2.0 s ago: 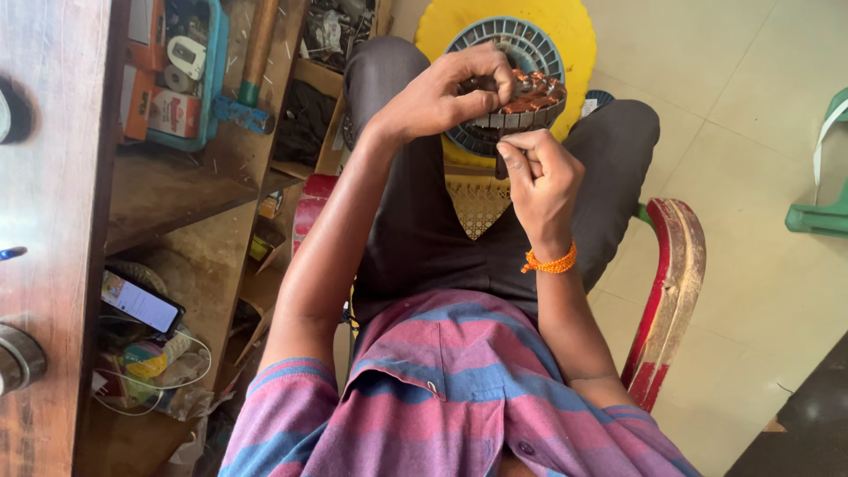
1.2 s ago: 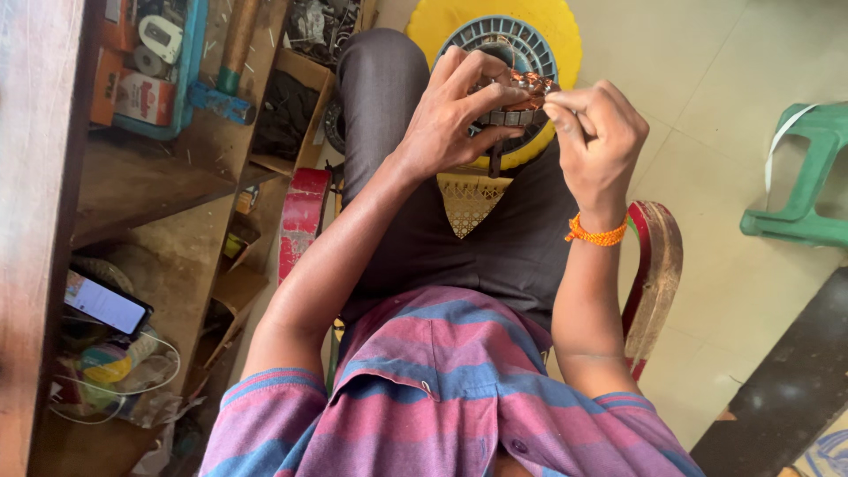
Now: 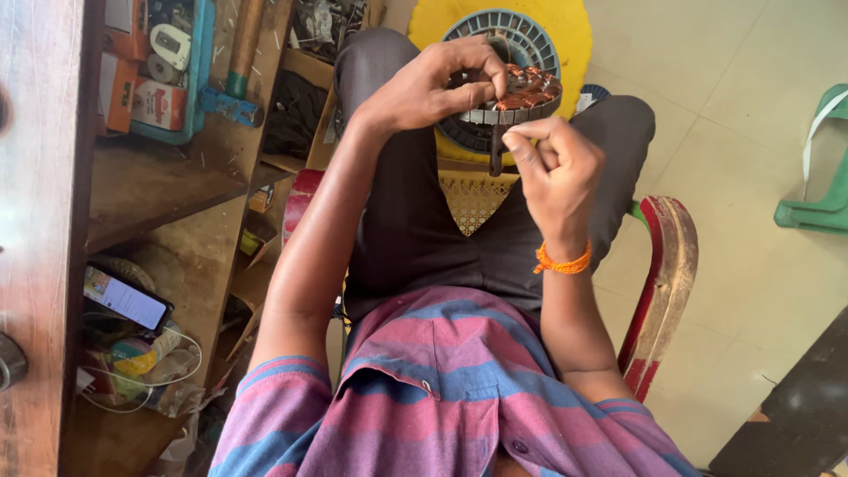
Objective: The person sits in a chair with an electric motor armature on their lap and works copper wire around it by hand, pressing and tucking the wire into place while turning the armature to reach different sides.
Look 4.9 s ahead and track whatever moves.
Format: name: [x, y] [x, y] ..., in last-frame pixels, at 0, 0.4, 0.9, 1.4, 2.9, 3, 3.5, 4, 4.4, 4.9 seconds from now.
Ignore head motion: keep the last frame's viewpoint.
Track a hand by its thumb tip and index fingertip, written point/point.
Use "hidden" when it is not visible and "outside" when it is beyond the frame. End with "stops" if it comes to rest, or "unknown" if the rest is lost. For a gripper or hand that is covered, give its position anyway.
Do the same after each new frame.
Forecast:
left hand: [485, 94]/[494, 90] [507, 139]/[512, 92] [511, 134]/[516, 94] [510, 139]/[514, 99] [494, 116]/[507, 107] [492, 98]/[500, 101] [520, 139]/[532, 92] [514, 136]/[520, 94] [526, 120]/[510, 92] [507, 101]/[507, 94]
right hand: [509, 134]/[519, 134] [500, 150]/[509, 156] [564, 112]/[570, 117] [546, 93]/[550, 93] [498, 128]/[513, 137] [497, 128]/[510, 139] [508, 139]/[516, 153] [546, 97]/[554, 97] [536, 77]/[546, 76] [519, 120]/[531, 120]

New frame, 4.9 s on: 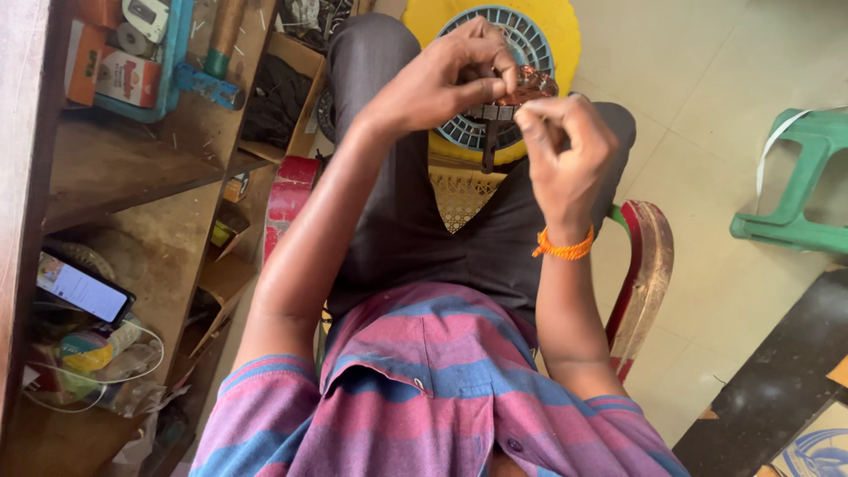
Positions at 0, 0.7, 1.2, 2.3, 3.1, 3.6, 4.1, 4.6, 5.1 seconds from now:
left hand: [509, 90]/[508, 84] [520, 132]/[531, 88] [519, 126]/[526, 85] [494, 92]/[500, 83] [513, 127]/[522, 84] [541, 81]/[530, 62] [504, 92]/[505, 85] [520, 134]/[531, 82] [521, 123]/[530, 82]
right hand: [521, 109]/[533, 110] [527, 147]/[537, 147] [549, 83]/[561, 84] [491, 135]/[500, 138] [545, 84]/[554, 79] [544, 59]/[553, 58] [508, 123]/[521, 122] [526, 137]/[532, 146] [556, 85]/[562, 76]

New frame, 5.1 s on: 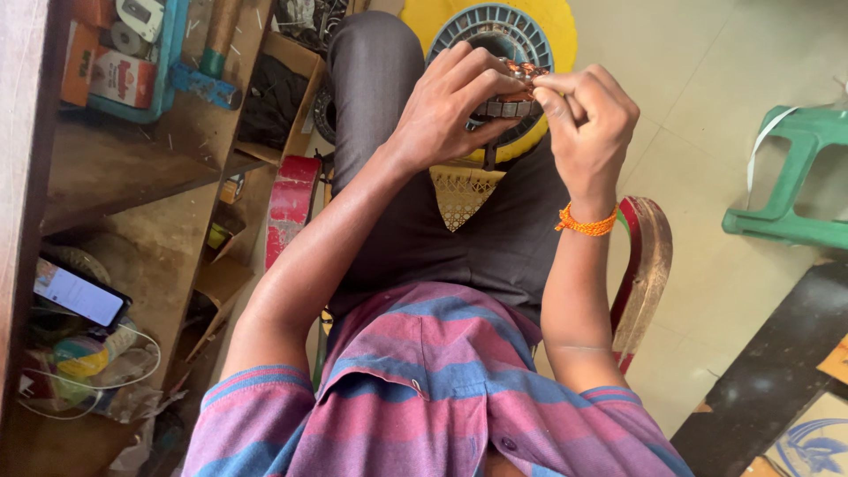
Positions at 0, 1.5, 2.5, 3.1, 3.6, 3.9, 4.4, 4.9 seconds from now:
left hand: [508, 125]/[516, 87] [510, 134]/[516, 89] [534, 95]/[523, 65] [491, 99]/[491, 90] [497, 98]/[497, 91] [514, 134]/[528, 89] [514, 127]/[522, 83] [508, 131]/[515, 86]
right hand: [541, 89]/[546, 80] [516, 143]/[522, 152] [544, 66]/[552, 60] [508, 136]/[524, 124] [474, 143]/[482, 150] [514, 146]/[521, 150] [529, 102]/[540, 100] [517, 91]/[535, 91]

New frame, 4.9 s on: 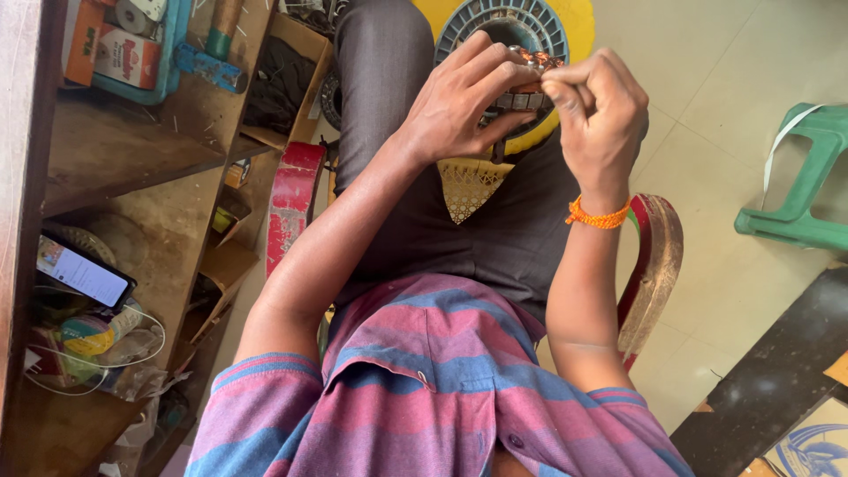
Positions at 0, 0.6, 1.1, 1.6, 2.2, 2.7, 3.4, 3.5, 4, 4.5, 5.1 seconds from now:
left hand: [526, 118]/[536, 70] [550, 88]/[521, 73] [512, 78]/[515, 70] [514, 88]/[513, 78] [516, 91]/[512, 80] [507, 93]/[515, 83] [541, 127]/[554, 76] [540, 124]/[555, 75] [541, 123]/[549, 77] [546, 120]/[546, 68] [553, 74]/[543, 65]
right hand: [538, 76]/[557, 77] [554, 45]/[572, 49] [551, 97]/[567, 104] [513, 131]/[520, 131] [501, 135]/[508, 142] [505, 131]/[513, 140] [543, 126]/[544, 134] [556, 130]/[559, 135] [565, 78]/[579, 82] [555, 55]/[573, 61] [562, 50]/[579, 61]

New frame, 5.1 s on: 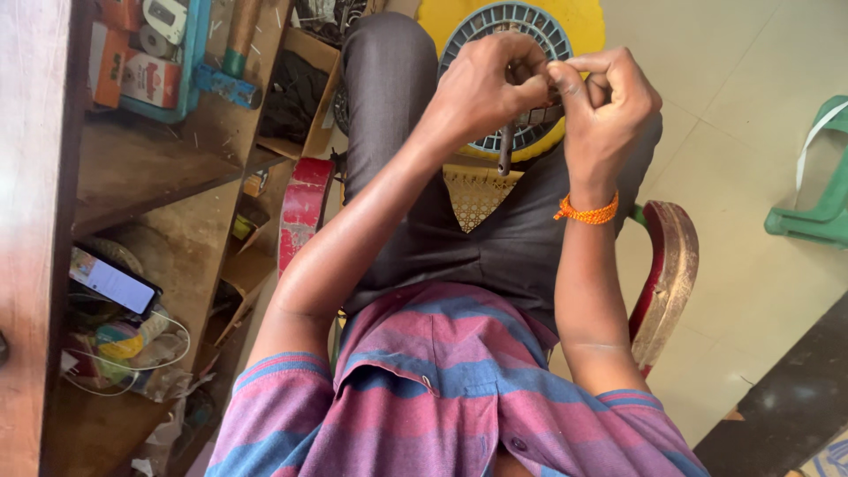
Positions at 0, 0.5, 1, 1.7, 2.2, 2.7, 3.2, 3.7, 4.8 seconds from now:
motor armature with copper windings: [519, 93] [520, 94] [521, 92] [509, 94] [511, 71] [508, 81] [510, 91] [512, 90] [518, 86]
left hand: [547, 83]/[537, 74] [503, 94]/[511, 87] [527, 131]/[532, 80] [529, 124]/[528, 87] [555, 81]/[542, 48] [554, 56]/[549, 38] [511, 86]/[512, 83] [503, 98]/[506, 85] [521, 119]/[524, 80]
right hand: [555, 59]/[573, 70] [502, 132]/[511, 133] [530, 133]/[536, 143] [553, 79]/[553, 79] [545, 14]/[562, 6] [543, 38]/[558, 44] [543, 83]/[561, 85] [485, 129]/[494, 134] [562, 87]/[569, 84]

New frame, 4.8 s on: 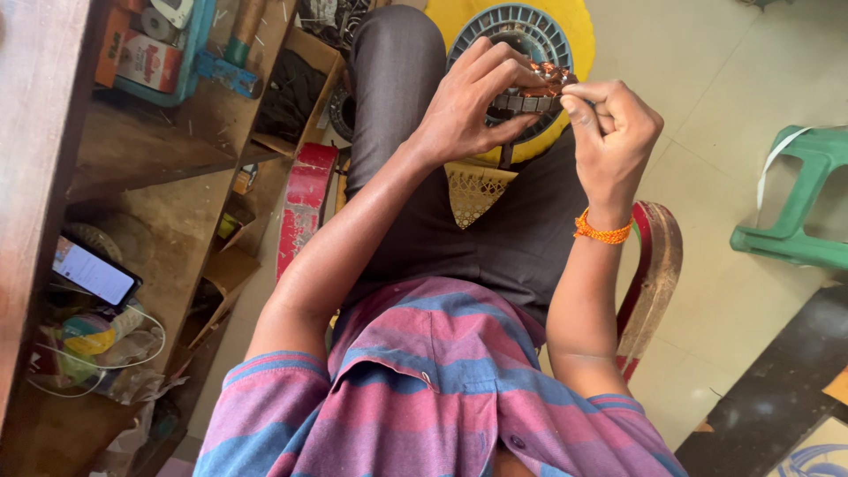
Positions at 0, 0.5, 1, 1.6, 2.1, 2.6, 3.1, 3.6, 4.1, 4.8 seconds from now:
left hand: [528, 121]/[534, 83] [527, 121]/[534, 85] [552, 76]/[542, 50] [521, 93]/[526, 77] [528, 123]/[536, 82] [538, 123]/[536, 81] [544, 71]/[538, 63] [518, 94]/[516, 80] [525, 118]/[516, 78] [553, 95]/[518, 79]
right hand: [568, 92]/[575, 90] [560, 83]/[564, 79] [558, 64]/[570, 62] [508, 125]/[516, 131] [566, 122]/[574, 122] [560, 72]/[566, 73] [564, 63]/[575, 71] [501, 129]/[509, 138] [567, 116]/[576, 116] [552, 65]/[564, 63]

